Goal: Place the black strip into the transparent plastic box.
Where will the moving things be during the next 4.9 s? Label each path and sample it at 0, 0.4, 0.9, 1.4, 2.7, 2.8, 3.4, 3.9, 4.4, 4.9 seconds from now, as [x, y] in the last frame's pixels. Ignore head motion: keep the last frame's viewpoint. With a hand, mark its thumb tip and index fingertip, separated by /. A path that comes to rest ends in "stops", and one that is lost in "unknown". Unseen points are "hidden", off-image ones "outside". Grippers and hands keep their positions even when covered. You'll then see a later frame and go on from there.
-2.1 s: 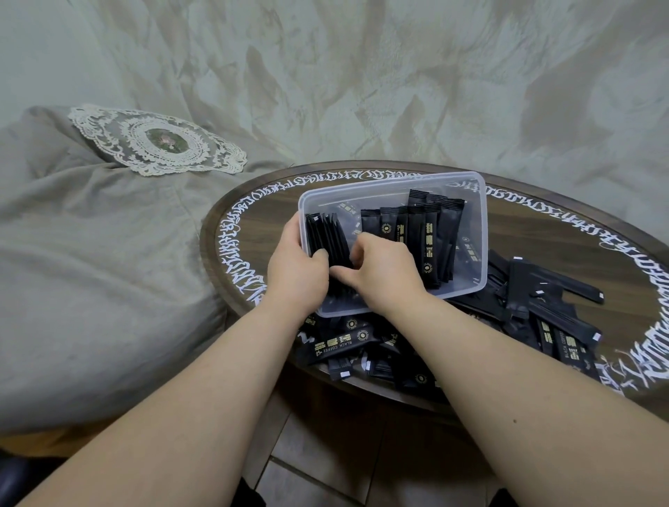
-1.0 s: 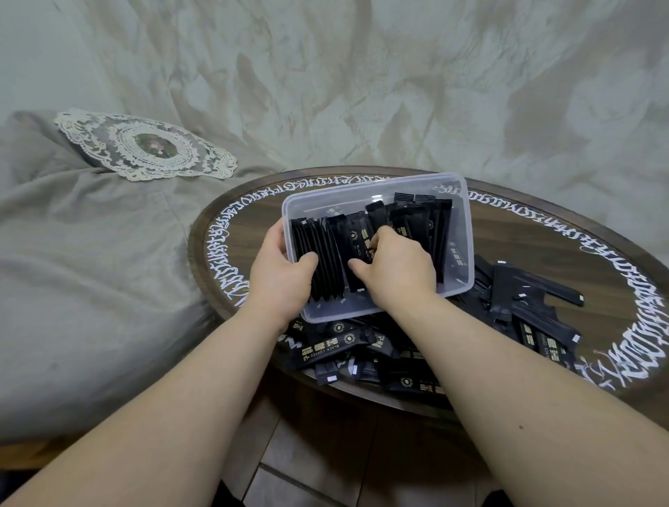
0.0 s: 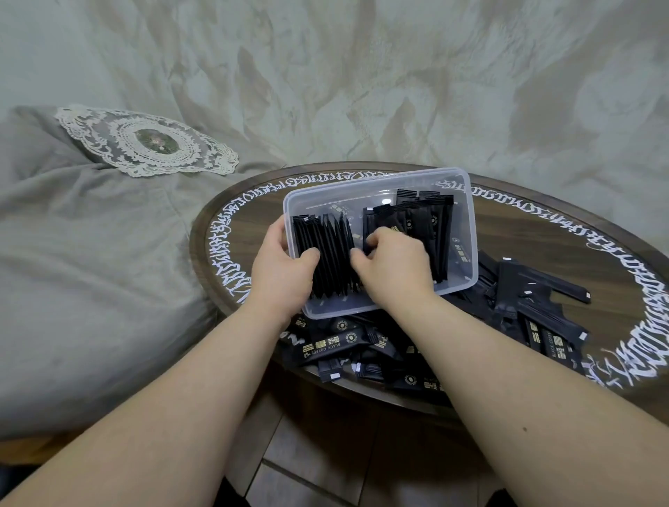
bunch of black coffee sachets: [389, 228] [389, 237] [393, 232] [373, 239] [372, 244] [369, 243] stops
right hand: [355, 244]/[366, 246] [370, 248]/[387, 246] [352, 255]/[361, 258] [382, 244]/[393, 241] [378, 238]/[387, 236] [389, 238]/[401, 228] [363, 255]/[377, 256] [364, 251]/[393, 236] [354, 245]/[375, 261] [352, 252]/[371, 260]

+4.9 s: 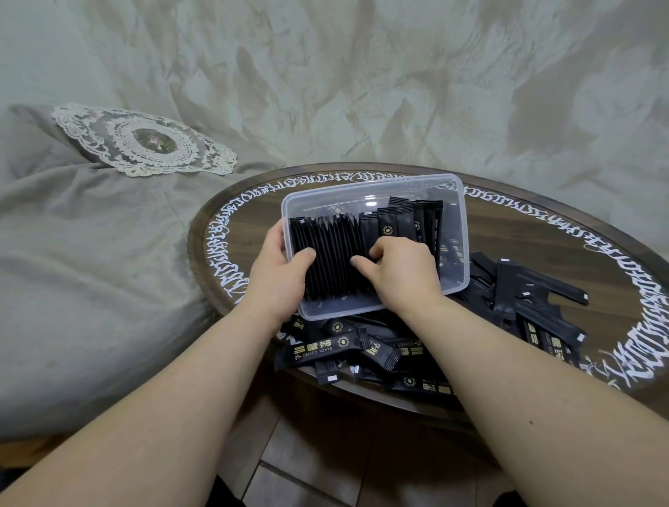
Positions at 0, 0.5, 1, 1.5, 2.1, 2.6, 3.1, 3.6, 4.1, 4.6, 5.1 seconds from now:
right hand: [351, 253]/[370, 261] [392, 240]/[398, 239] [372, 251]/[381, 252] [366, 253]/[375, 260] [365, 253]/[376, 264] [363, 251]/[379, 254] [346, 256]/[378, 247] [404, 243]/[424, 233] [391, 250]/[414, 251] [381, 245]/[407, 237] [380, 248]/[400, 245]

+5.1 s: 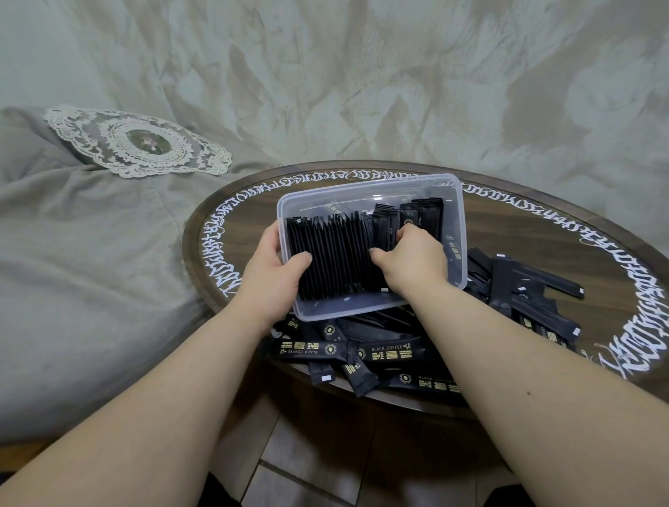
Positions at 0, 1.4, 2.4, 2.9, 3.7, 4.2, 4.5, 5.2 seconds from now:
transparent plastic box: [373, 246] [373, 245] [373, 246] [357, 235] [360, 239] stops
bunch of black coffee sachets: [360, 250] [360, 249] [360, 245] [347, 239] [351, 241] stops
right hand: [375, 245]/[395, 242] [381, 251]/[392, 238] [362, 251]/[389, 254] [395, 237]/[411, 220] [389, 235]/[409, 222] [381, 238]/[409, 220] [385, 244]/[402, 218] [385, 236]/[400, 226]

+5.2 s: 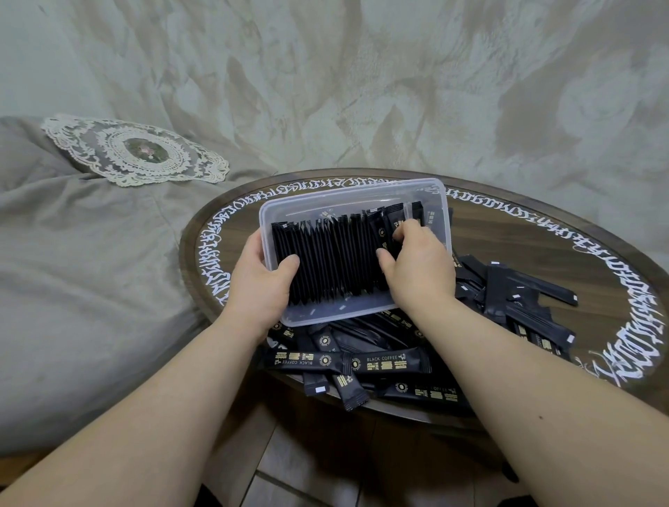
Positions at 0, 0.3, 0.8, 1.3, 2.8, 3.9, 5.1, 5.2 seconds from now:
right hand: [380, 245]/[395, 235] [378, 245]/[390, 249] [382, 247]/[400, 229] [378, 252]/[395, 249] [380, 260]/[390, 260] [384, 258]/[395, 255] [386, 252]/[381, 241] [393, 259]/[385, 246]

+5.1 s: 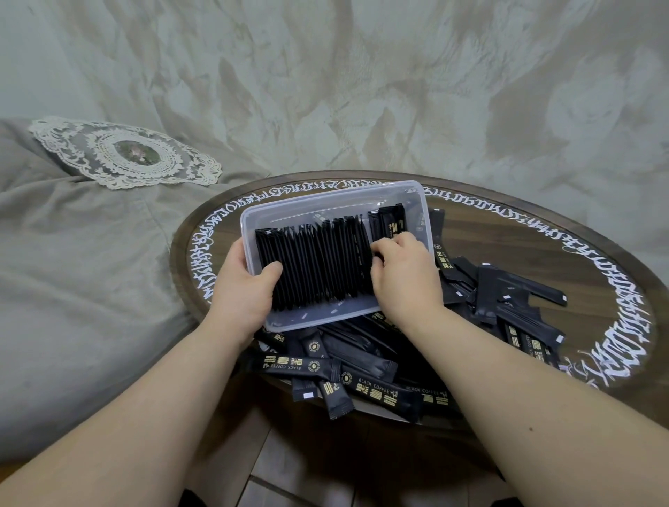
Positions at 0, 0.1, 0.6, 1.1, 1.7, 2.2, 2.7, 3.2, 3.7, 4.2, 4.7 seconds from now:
right hand: [378, 254]/[373, 243] [385, 261]/[377, 248] [396, 254]/[391, 233] [388, 251]/[388, 239] [377, 246]/[391, 233] [376, 248]/[389, 236] [382, 241]/[393, 246] [373, 239]/[388, 236] [368, 249]/[385, 253] [351, 251]/[380, 239] [368, 246]/[381, 247]

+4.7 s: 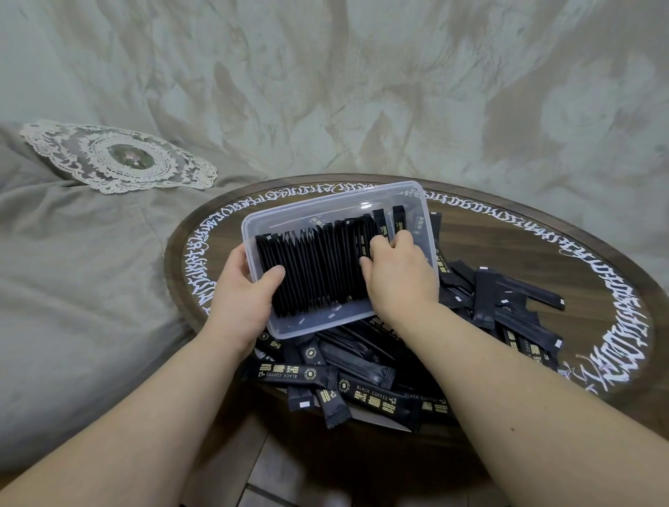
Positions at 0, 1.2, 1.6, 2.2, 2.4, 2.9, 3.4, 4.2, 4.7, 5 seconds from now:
right hand: [365, 251]/[378, 251] [369, 253]/[383, 260] [368, 250]/[381, 256] [375, 261]/[387, 263] [377, 260]/[385, 262] [384, 270]/[372, 247] [383, 280]/[373, 242] [383, 267]/[383, 257] stops

